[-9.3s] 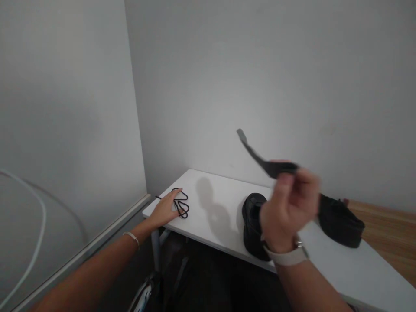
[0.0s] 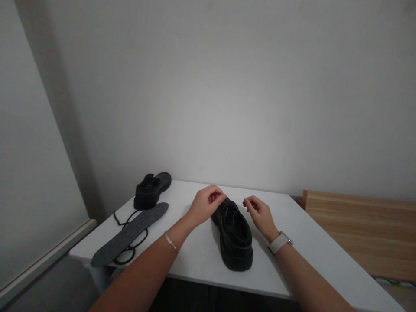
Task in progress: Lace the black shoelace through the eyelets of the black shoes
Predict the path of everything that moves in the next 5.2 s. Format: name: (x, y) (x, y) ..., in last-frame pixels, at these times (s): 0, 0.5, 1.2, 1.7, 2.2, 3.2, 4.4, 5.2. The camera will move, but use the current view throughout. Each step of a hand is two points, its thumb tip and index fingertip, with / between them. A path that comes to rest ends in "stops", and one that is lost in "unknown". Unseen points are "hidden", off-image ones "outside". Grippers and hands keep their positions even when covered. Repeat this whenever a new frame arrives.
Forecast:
left hand: (226, 197)/(223, 201) (226, 207)/(221, 211) (227, 211)/(222, 210) (224, 207)/(222, 206) (222, 192)/(219, 188) (222, 210)/(220, 209) (219, 203)/(216, 209) (222, 198)/(219, 195)
right hand: (245, 201)/(244, 207) (241, 208)/(241, 212) (237, 208)/(238, 211) (238, 204)/(238, 208) (238, 202)/(243, 203) (235, 205)/(235, 208) (251, 197)/(251, 204) (236, 196)/(239, 199)

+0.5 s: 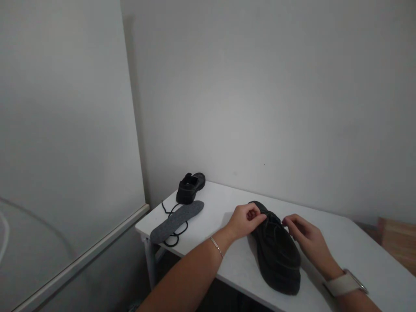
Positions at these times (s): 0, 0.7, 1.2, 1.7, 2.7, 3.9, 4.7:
black shoelace: (274, 224) (272, 223) (272, 220) (272, 219) (267, 224) (273, 219) (272, 215)
left hand: (267, 216)/(261, 219) (269, 220)/(263, 219) (264, 216)/(262, 214) (264, 199)/(260, 195) (262, 218)/(260, 218) (261, 210)/(256, 215) (262, 205)/(259, 202)
right hand: (285, 221)/(284, 226) (281, 219)/(281, 223) (282, 216)/(282, 220) (282, 213)/(288, 216) (277, 216)/(277, 220) (301, 210)/(299, 219) (279, 207)/(282, 210)

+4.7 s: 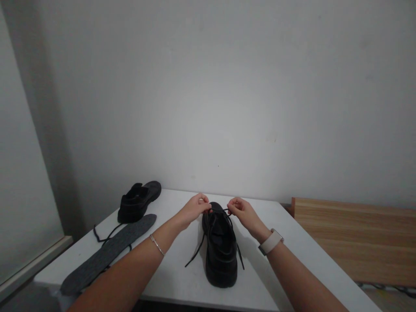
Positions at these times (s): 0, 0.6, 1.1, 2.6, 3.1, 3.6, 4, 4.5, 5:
black shoelace: (220, 215) (221, 211) (224, 210) (243, 152) (211, 140) (173, 148) (146, 159) (101, 234) (102, 249)
left hand: (211, 207)/(209, 204) (198, 203)/(204, 195) (196, 195)/(200, 194) (218, 211)/(219, 211) (212, 204)/(217, 209) (209, 203)/(208, 200) (212, 209)/(214, 209) (221, 231)/(225, 215) (227, 241)/(236, 222)
right hand: (225, 205)/(229, 208) (247, 198)/(250, 194) (258, 195)/(251, 197) (257, 113)/(252, 119) (225, 96)/(223, 98) (188, 102)/(186, 105) (172, 91)/(169, 94) (132, 202)/(128, 203) (204, 207)/(200, 209)

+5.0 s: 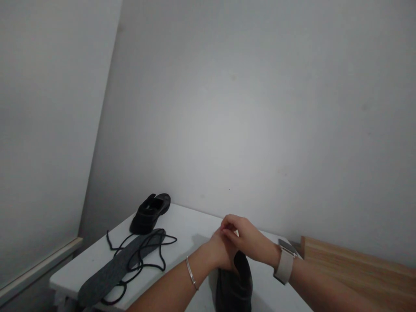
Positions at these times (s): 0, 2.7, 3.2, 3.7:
black leather shoe: (235, 282) (233, 263) (233, 263) (193, 210)
left hand: (239, 275)/(249, 253) (230, 227)/(230, 238) (213, 219)/(217, 220) (227, 241)/(227, 239)
right hand: (225, 231)/(220, 233) (164, 297)/(164, 263) (233, 264)/(232, 268) (178, 222)/(180, 225)

